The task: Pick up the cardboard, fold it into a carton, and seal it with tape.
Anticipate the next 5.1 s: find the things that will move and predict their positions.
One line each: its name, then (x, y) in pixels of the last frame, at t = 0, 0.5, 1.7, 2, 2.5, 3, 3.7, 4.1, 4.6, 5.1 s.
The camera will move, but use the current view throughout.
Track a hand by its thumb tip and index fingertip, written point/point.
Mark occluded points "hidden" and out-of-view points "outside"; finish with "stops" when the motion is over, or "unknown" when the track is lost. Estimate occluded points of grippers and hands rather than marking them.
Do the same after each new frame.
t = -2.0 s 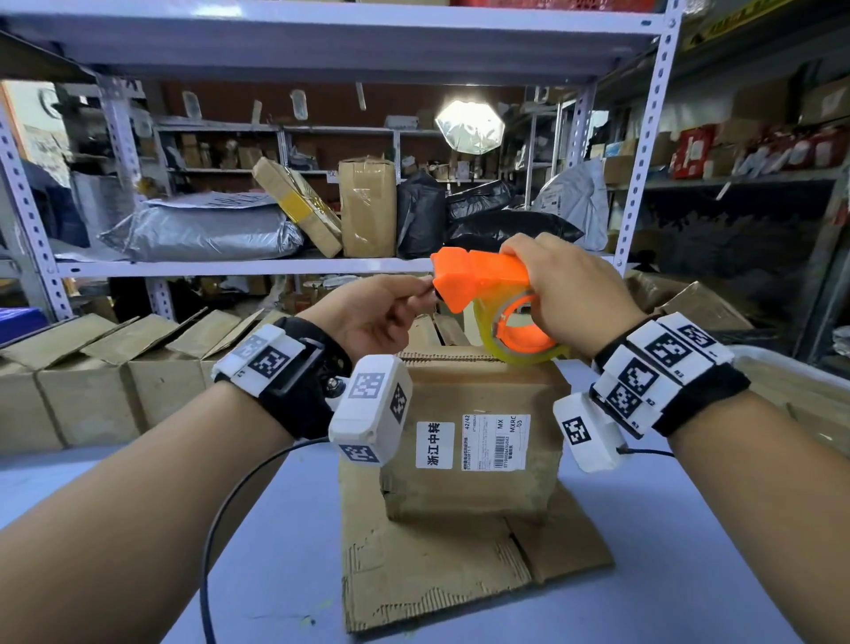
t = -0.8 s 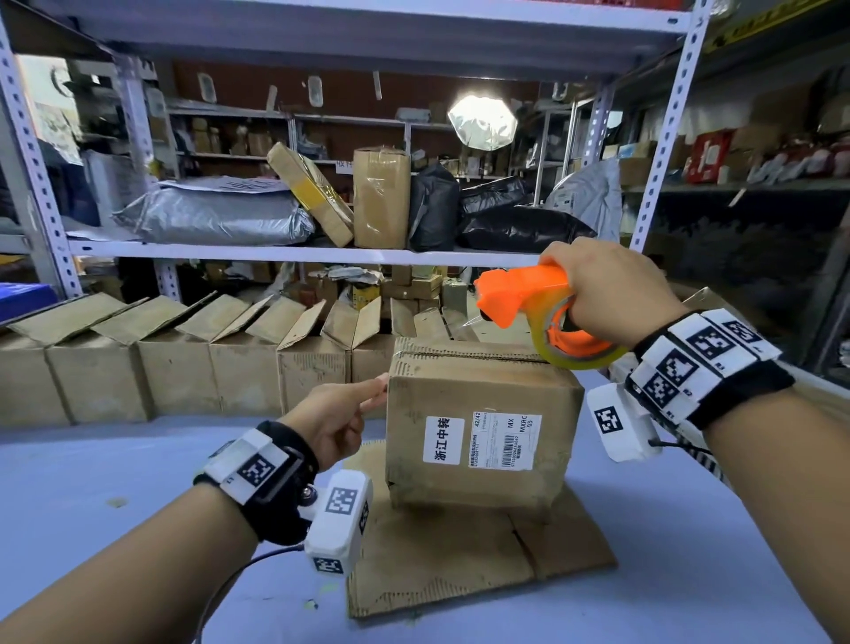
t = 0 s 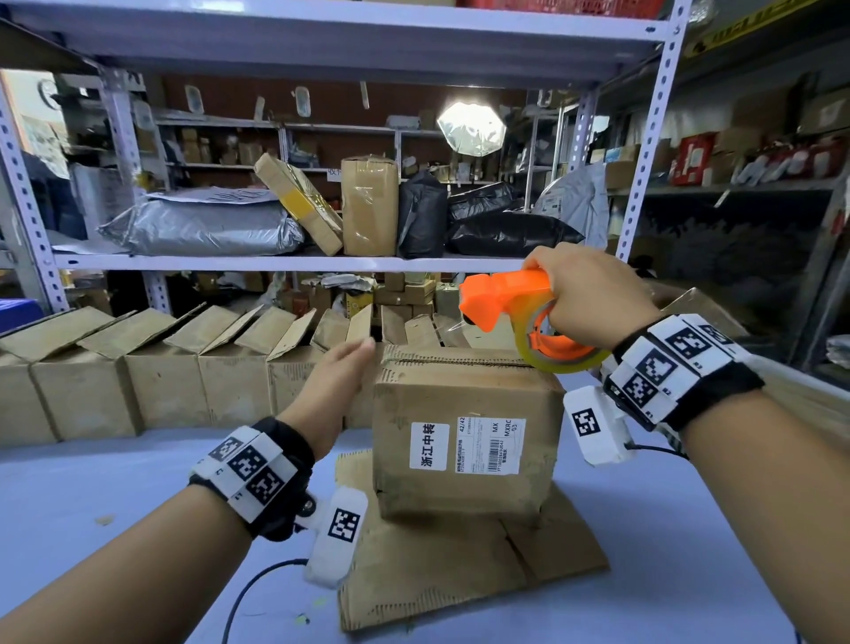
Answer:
orange tape dispenser: (529, 316) (528, 318) (536, 328) (563, 337) (619, 409) (593, 435) (585, 441) (611, 465) (621, 469) (611, 450)
left hand: (374, 340)/(383, 345) (369, 347)/(417, 359) (470, 419)/(442, 357) (469, 420)/(449, 347) (474, 420)/(451, 344) (549, 430)/(538, 341) (528, 427)/(527, 347) stops
right hand: (556, 300)/(526, 271) (553, 300)/(524, 271) (553, 289)/(518, 278) (580, 301)/(543, 293) (635, 403)/(593, 376) (564, 439)/(565, 398) (583, 444)/(566, 400) (623, 465)/(593, 423) (628, 459)/(597, 431) (605, 419)/(569, 401)

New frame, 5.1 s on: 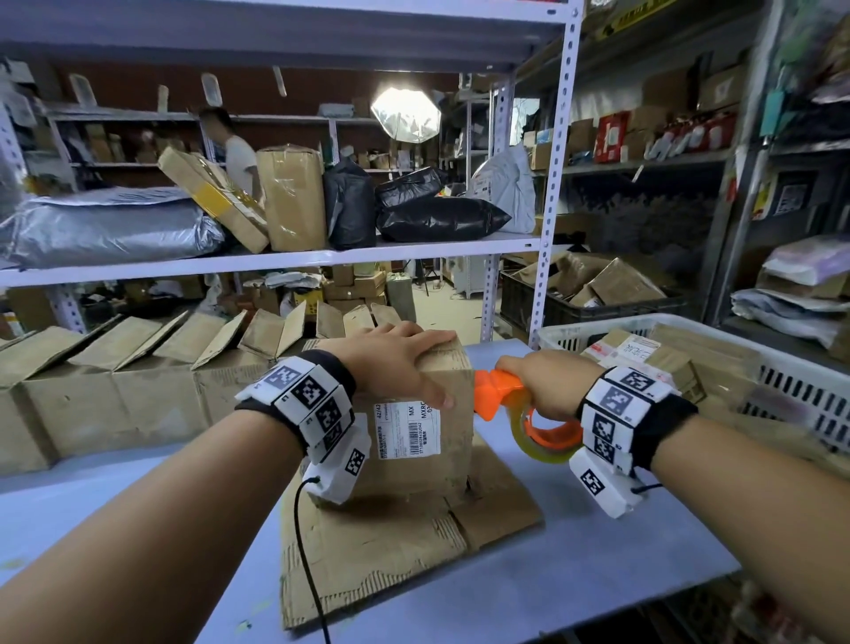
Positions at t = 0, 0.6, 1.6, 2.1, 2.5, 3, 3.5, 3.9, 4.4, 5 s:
orange tape dispenser: (529, 414) (524, 431) (545, 423) (525, 403) (537, 450) (550, 453) (513, 469) stops
cardboard carton with white labels: (396, 420) (393, 421) (395, 421) (395, 420) (393, 419) (394, 418) (396, 421) (398, 425) (390, 422) (372, 423)
left hand: (454, 401)/(452, 329) (453, 399)/(451, 328) (454, 399)/(451, 327) (453, 399)/(451, 328) (452, 399)/(450, 327) (452, 399)/(452, 327) (449, 400)/(435, 316) (432, 340)/(421, 328) (380, 355)/(337, 333) (303, 358)/(284, 343)
right hand: (532, 387)/(500, 374) (521, 409)/(499, 403) (558, 413)/(515, 390) (528, 377)/(503, 370) (539, 425)/(523, 418) (549, 438)/(566, 436) (431, 308)/(429, 319) (417, 343)/(436, 315) (427, 344)/(445, 326) (423, 346)/(431, 363)

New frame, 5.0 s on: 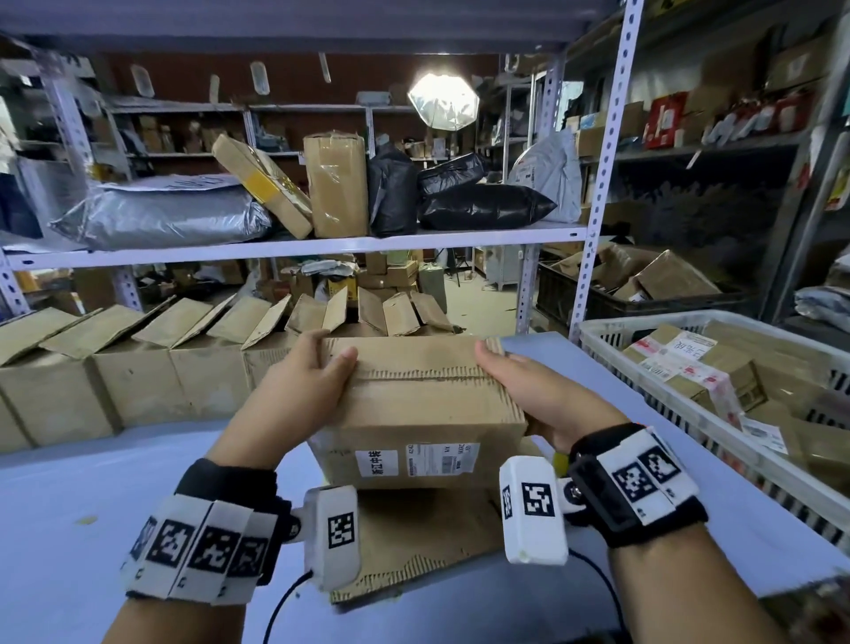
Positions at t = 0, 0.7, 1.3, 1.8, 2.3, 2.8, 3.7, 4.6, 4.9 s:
cardboard carton with white labels: (417, 409) (414, 361) (406, 423) (402, 442) (407, 451) (398, 458) (401, 455) (508, 294) (480, 322)
plain brown cardboard carton: (425, 528) (425, 528) (425, 528) (425, 528) (425, 528) (425, 528) (425, 528) (446, 493) (449, 483)
left hand: (352, 342)/(332, 326) (327, 335)/(322, 307) (360, 373)/(370, 386) (361, 396)/(332, 330) (436, 398)/(421, 368) (395, 459)/(378, 365) (400, 452)/(388, 367) (400, 487)/(413, 413) (395, 490)/(413, 421)
right hand: (471, 334)/(475, 353) (527, 312)/(521, 304) (459, 396)/(461, 375) (466, 380)/(481, 337) (461, 381)/(449, 385) (414, 418)/(415, 371) (429, 448)/(412, 379) (514, 277)/(550, 270) (474, 311)/(517, 308)

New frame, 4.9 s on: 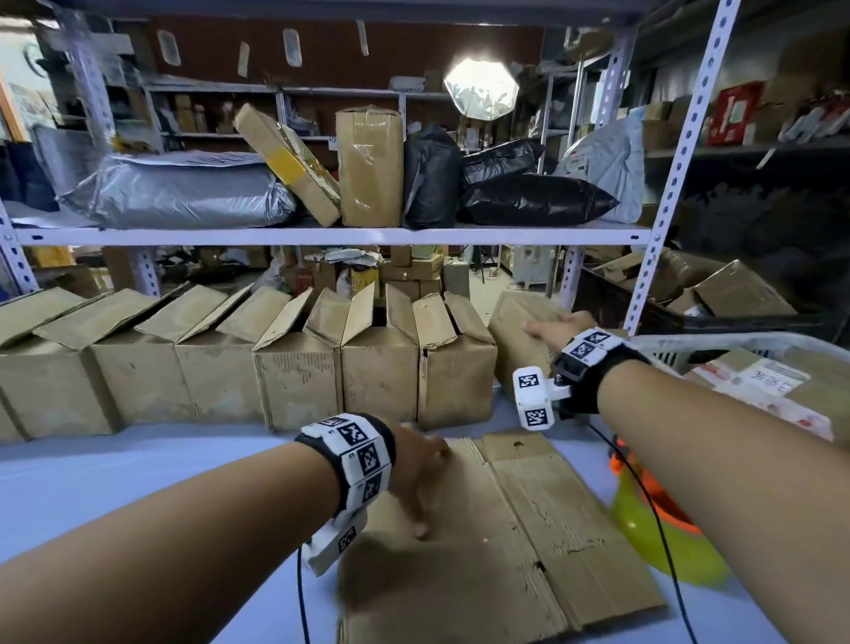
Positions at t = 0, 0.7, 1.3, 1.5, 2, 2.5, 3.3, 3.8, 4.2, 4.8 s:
cardboard carton with white labels: (534, 339) (517, 360) (578, 378) stops
plain brown cardboard carton: (489, 538) (489, 536) (438, 469) (433, 452) (461, 433) (449, 444) (453, 458) (457, 502) (490, 491) (473, 494)
left hand: (419, 533)/(442, 446) (412, 523)/(444, 438) (375, 345)/(399, 353) (407, 324)/(420, 322) (393, 314)/(352, 246) (395, 396)/(372, 290) (392, 408)/(391, 357) (414, 425)/(416, 386) (448, 480)/(442, 401) (411, 405)/(408, 391)
right hand: (519, 321)/(566, 319) (526, 327)/(559, 325) (491, 408)/(523, 355) (497, 403)/(528, 341) (534, 414)/(548, 302) (523, 444)/(526, 321) (507, 440)/(494, 361) (516, 463)/(498, 387) (539, 473)/(518, 403) (522, 496)/(503, 406)

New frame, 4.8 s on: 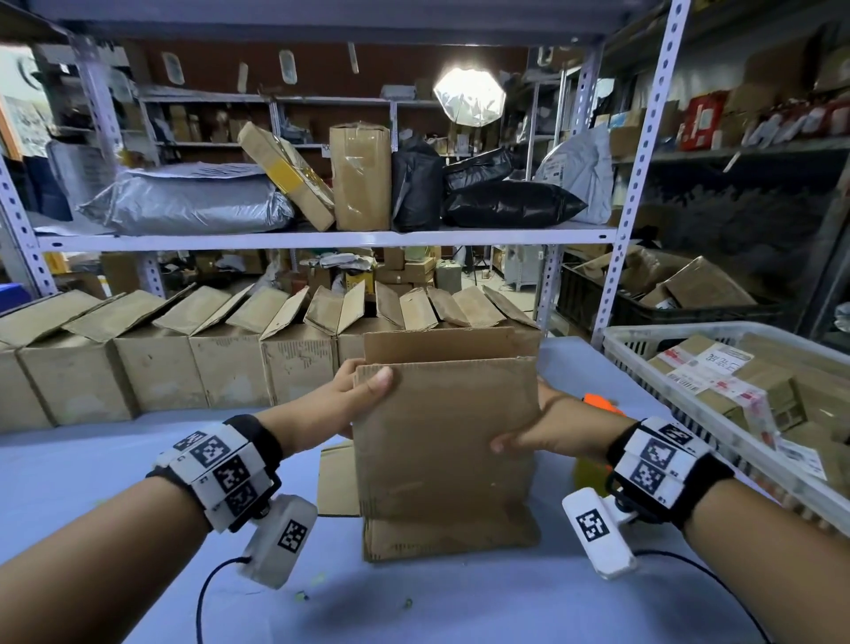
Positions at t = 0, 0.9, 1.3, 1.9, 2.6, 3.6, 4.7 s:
orange tape dispenser: (598, 451) (598, 451) (598, 451) (598, 451) (598, 451) (470, 323) (469, 323)
plain brown cardboard carton: (445, 441) (425, 439) (422, 449) stops
left hand: (394, 371)/(395, 368) (382, 375)/(350, 326) (382, 377)/(388, 376) (451, 408)/(428, 360) (452, 424)/(455, 362) (450, 426)/(447, 360) (411, 308)/(420, 316)
right hand: (489, 449)/(475, 378) (468, 376)/(479, 338) (464, 377)/(468, 366) (439, 436)/(432, 358) (615, 424)/(625, 403) (491, 313)/(472, 282) (493, 322)/(468, 287)

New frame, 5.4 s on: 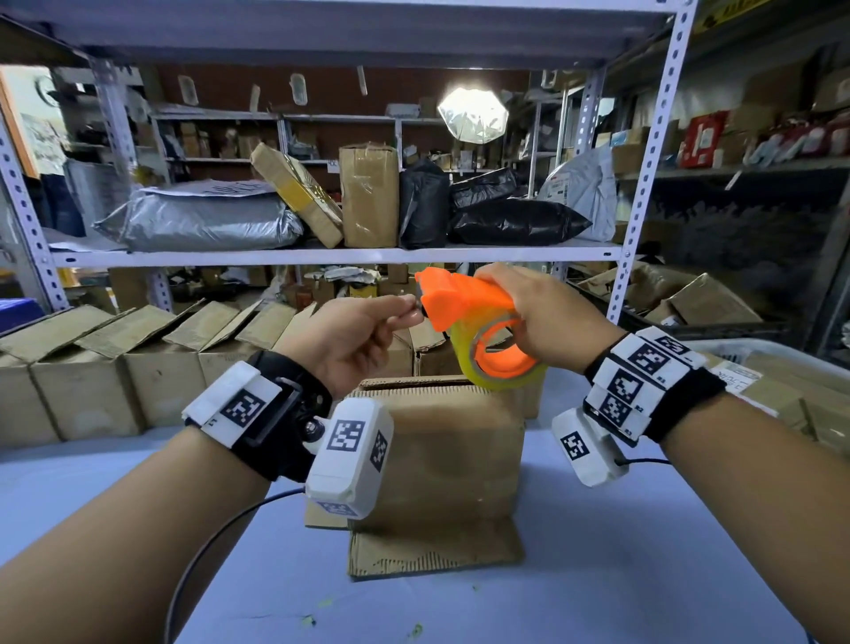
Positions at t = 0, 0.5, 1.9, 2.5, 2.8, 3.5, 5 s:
orange tape dispenser: (478, 325) (490, 328) (451, 369) (454, 368) (459, 368) (455, 369) (563, 407)
left hand: (410, 301)/(411, 305) (338, 301)/(333, 303) (353, 438)/(337, 462) (366, 360)/(398, 370) (429, 428)/(395, 334) (426, 447)/(414, 370) (533, 451)/(500, 370)
right hand: (512, 319)/(473, 283) (527, 313)/(486, 279) (479, 351)/(441, 326) (479, 348)/(443, 323) (480, 351)/(446, 324) (477, 346)/(432, 323) (579, 392)/(531, 354)

